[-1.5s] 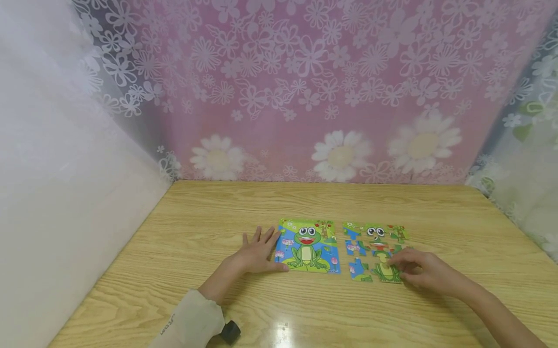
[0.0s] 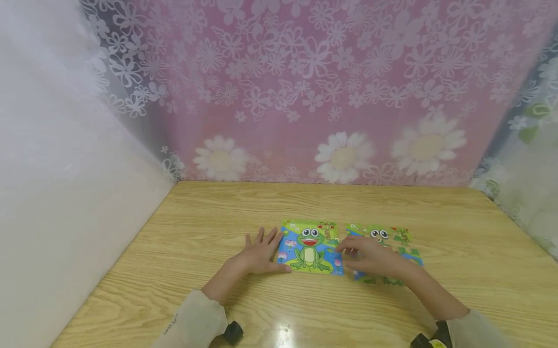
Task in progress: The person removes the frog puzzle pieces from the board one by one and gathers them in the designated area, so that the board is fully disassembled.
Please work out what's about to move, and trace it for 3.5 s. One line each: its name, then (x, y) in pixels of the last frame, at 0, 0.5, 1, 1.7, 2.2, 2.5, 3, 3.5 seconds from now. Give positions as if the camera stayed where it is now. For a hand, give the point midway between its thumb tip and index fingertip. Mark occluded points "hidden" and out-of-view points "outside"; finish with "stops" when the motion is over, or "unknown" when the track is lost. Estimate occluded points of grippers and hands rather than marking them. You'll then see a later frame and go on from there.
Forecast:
blue and green corner puzzle piece: (332, 266) (332, 266) (332, 265) (355, 252) (388, 255) (403, 261) (417, 271) (421, 277)
right hand: (345, 259) (334, 259) (334, 258) (357, 250) (388, 255) (405, 261) (424, 273) (427, 277)

